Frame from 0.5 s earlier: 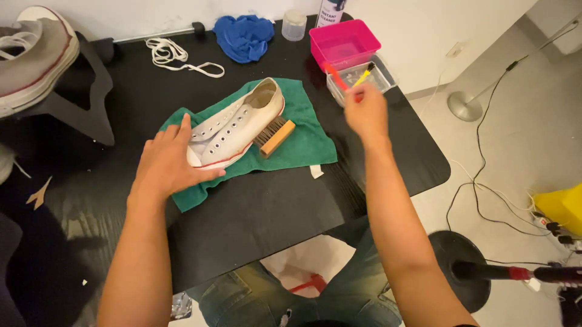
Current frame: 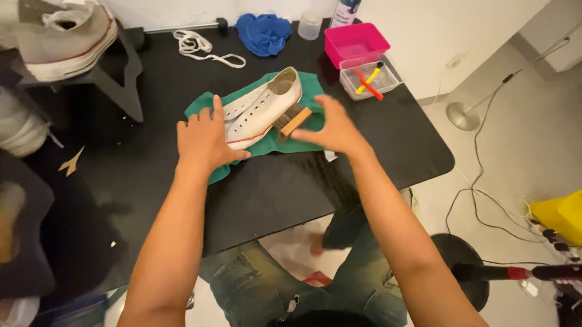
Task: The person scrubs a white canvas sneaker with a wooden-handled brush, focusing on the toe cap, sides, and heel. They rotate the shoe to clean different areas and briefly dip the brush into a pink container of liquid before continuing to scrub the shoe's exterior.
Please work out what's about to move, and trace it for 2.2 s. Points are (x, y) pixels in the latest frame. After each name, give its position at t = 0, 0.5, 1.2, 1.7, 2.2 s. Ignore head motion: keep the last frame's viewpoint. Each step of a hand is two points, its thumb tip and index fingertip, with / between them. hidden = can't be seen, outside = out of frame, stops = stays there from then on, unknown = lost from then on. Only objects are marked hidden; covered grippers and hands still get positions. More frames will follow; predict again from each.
white canvas sneaker without laces: (259, 109) (258, 108) (266, 95) (278, 90) (275, 94)
wooden-handled brush: (293, 121) (280, 116) (295, 80) (264, 111) (278, 91)
left hand: (248, 159)/(216, 99) (248, 153)/(210, 88) (264, 139)/(210, 76) (264, 142)/(223, 78) (268, 143)/(225, 80)
right hand: (292, 138)/(316, 102) (275, 144)/(283, 96) (288, 103)/(313, 51) (269, 149)/(276, 76) (273, 119)/(293, 63)

